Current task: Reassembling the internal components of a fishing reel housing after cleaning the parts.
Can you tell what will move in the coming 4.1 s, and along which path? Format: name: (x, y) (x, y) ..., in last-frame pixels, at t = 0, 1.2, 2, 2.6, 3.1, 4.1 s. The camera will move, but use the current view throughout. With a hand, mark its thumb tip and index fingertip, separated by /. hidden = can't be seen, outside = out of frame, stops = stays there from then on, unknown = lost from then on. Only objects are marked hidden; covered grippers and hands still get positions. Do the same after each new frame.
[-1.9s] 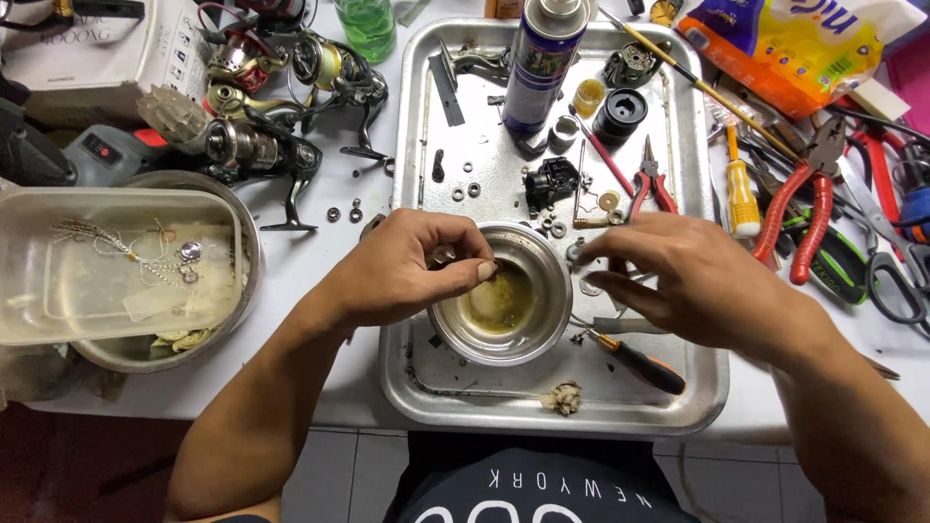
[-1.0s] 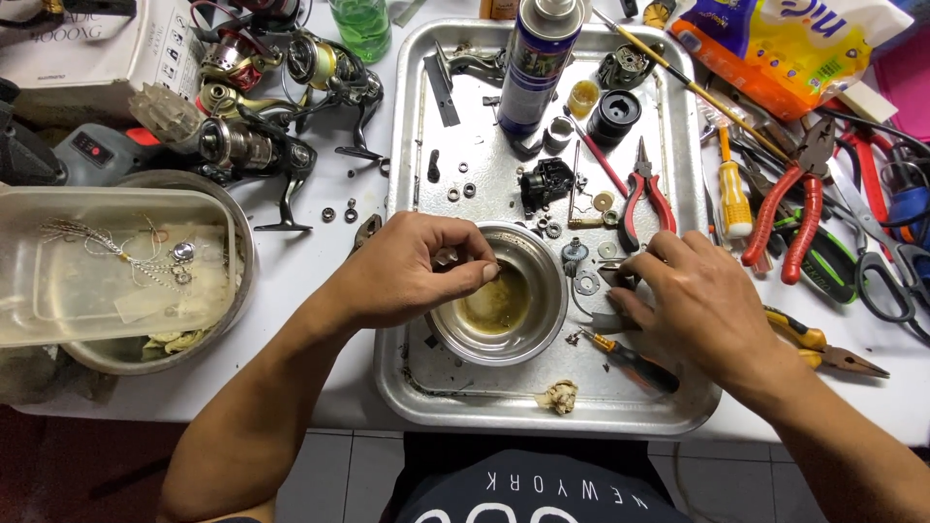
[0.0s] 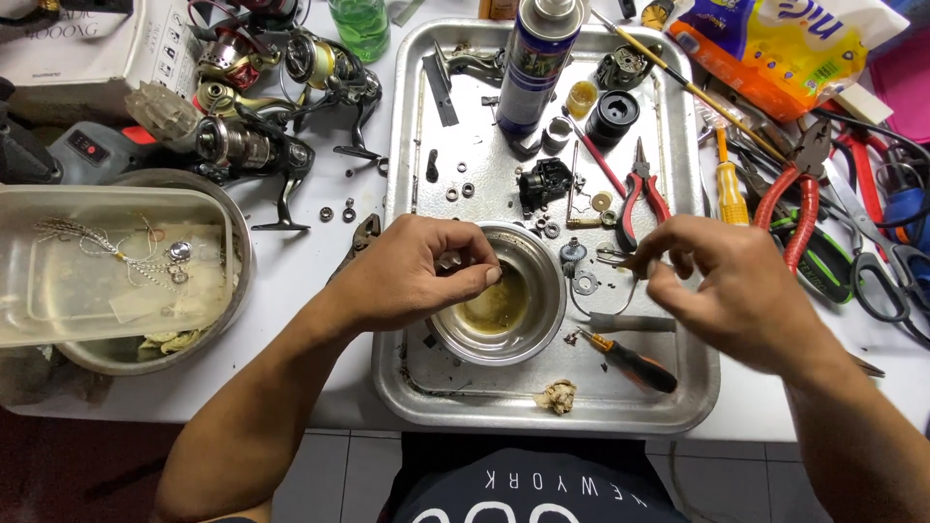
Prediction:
small silver metal reel part: (449, 263) (465, 268) (457, 260) (462, 264) (468, 265) (456, 254)
small flat brass-colored piece: (613, 260) (517, 248) (514, 238) (522, 245) stops
left hand: (498, 275)/(495, 285) (511, 261)/(512, 260) (508, 255)/(523, 253) (521, 258)/(535, 252) (526, 263)/(539, 258) (513, 248)/(519, 249)
right hand: (649, 271)/(632, 272) (529, 254)/(517, 257) (519, 244)/(519, 245) (529, 255)/(529, 258) (528, 252)/(529, 258) (531, 247)/(534, 257)

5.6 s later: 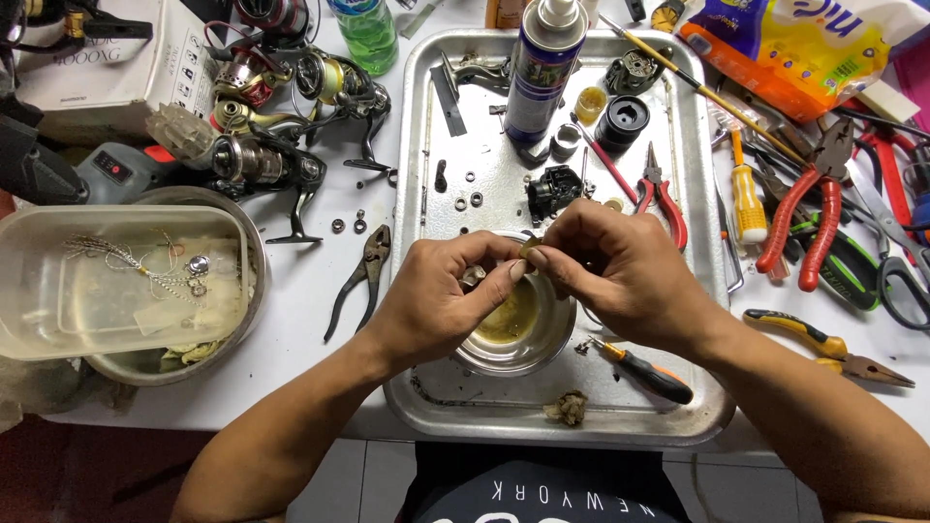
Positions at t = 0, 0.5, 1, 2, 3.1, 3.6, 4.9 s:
small flat brass-colored piece: (529, 251) (528, 249) (530, 246) (531, 245) (530, 267) (534, 273) (533, 278)
left hand: (524, 267)/(537, 259) (523, 270)/(540, 261) (525, 266)/(542, 257) (523, 266)/(540, 257) (519, 271)/(526, 270) (521, 277)/(532, 275) (526, 283)/(533, 294)
right hand: (536, 255)/(541, 258) (532, 250)/(544, 263) (530, 252)/(541, 263) (537, 249)/(546, 263) (542, 268)/(543, 286) (549, 275)/(548, 291) (537, 279)/(539, 289)

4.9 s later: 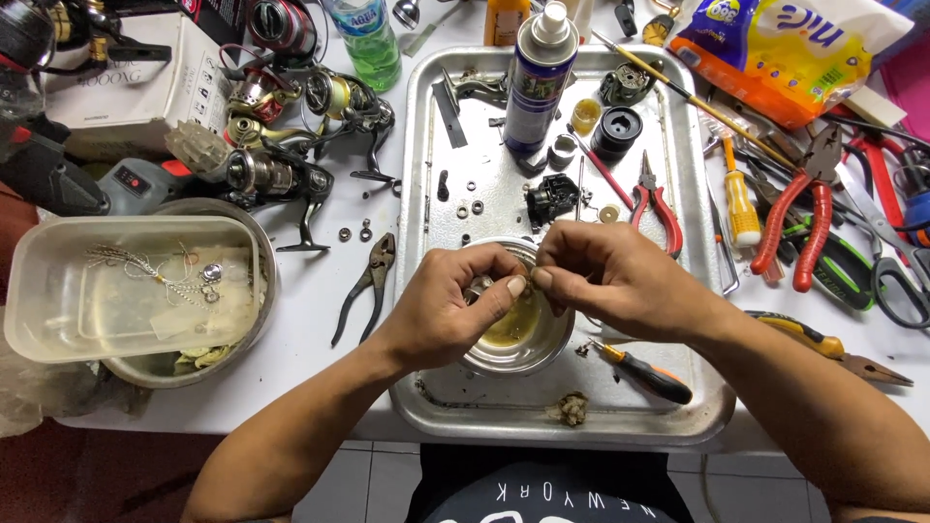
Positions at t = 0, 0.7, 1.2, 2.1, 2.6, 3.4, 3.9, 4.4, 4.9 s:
left hand: (524, 282)/(532, 293) (525, 285)/(533, 296) (522, 281)/(533, 292) (543, 312)/(535, 307) (535, 290)/(545, 295) (525, 265)/(541, 267) (528, 293)/(548, 279) (535, 295)/(546, 278) (538, 299)/(543, 289)
right hand: (536, 279)/(538, 289) (537, 276)/(539, 286) (532, 282)/(535, 291) (536, 283)/(539, 302) (546, 286)/(544, 282) (558, 263)/(554, 251) (553, 283)/(552, 265) (548, 281)/(554, 268) (548, 286)/(556, 283)

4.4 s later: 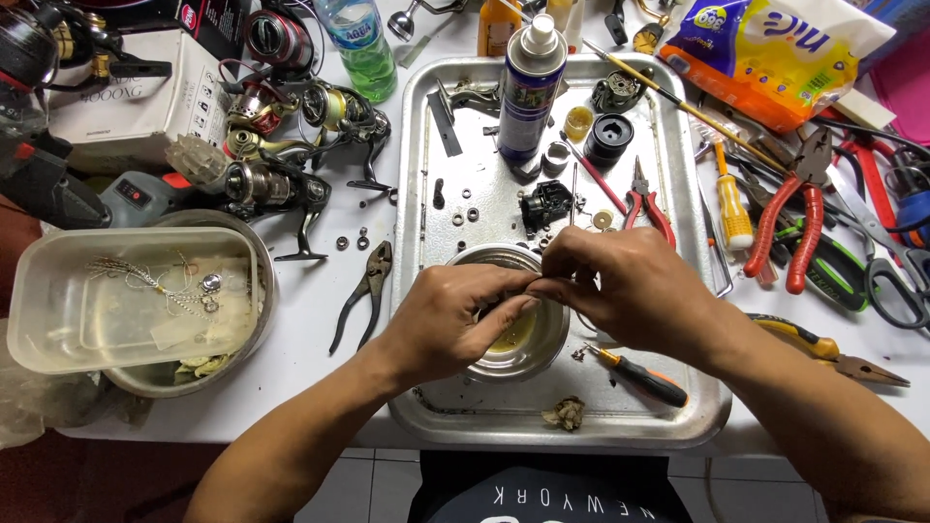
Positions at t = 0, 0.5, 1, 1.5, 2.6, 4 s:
right hand: (543, 286)/(548, 273) (543, 291)/(550, 288) (541, 290)/(548, 287) (541, 291)/(548, 283) (546, 295)/(554, 298) (542, 293)/(560, 301)

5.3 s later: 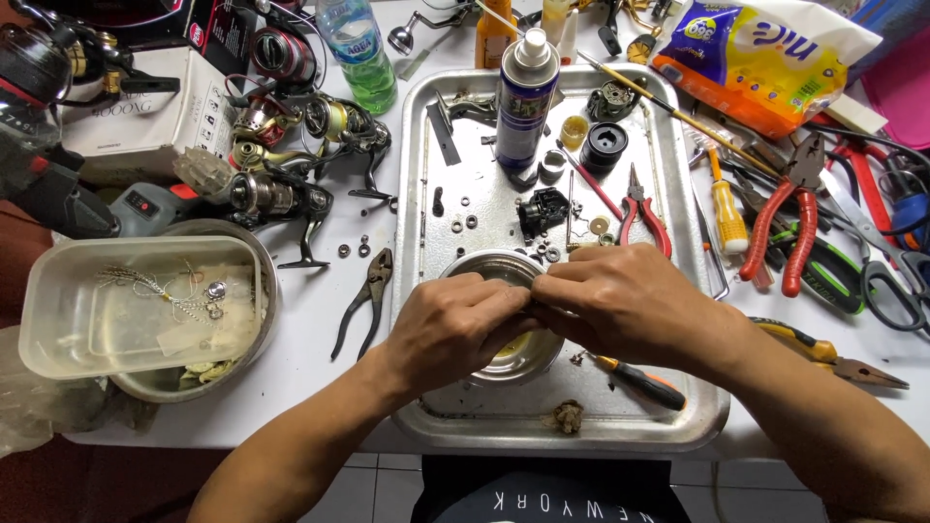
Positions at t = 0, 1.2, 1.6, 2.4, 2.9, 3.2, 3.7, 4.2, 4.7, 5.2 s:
left hand: (537, 316)/(534, 301) (530, 314)/(530, 300) (531, 310)/(537, 296) (518, 296)/(529, 294) (521, 297)/(527, 294) (514, 295)/(522, 295) (511, 286)/(521, 279) (517, 290)/(519, 291) stops

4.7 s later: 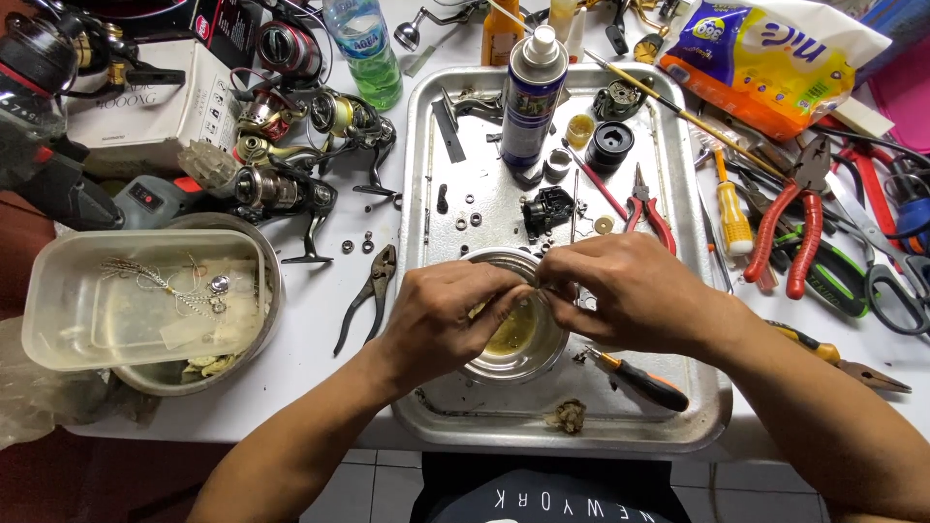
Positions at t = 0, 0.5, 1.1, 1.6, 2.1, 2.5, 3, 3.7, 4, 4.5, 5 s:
left hand: (523, 288)/(528, 288) (524, 285)/(526, 290) (525, 289)/(511, 298) (539, 301)/(531, 300) (527, 289)/(532, 290) (526, 288)/(534, 288) (518, 287)/(529, 287) (520, 287)/(530, 281) (520, 283)/(533, 277) (516, 285)/(530, 281) (518, 291)/(525, 288)
right hand: (547, 297)/(550, 296) (545, 296)/(551, 292) (537, 304)/(536, 286) (535, 293)/(531, 286) (537, 288)/(544, 282) (540, 284)/(544, 279) (545, 278)/(541, 271) (551, 271)/(544, 261) stops

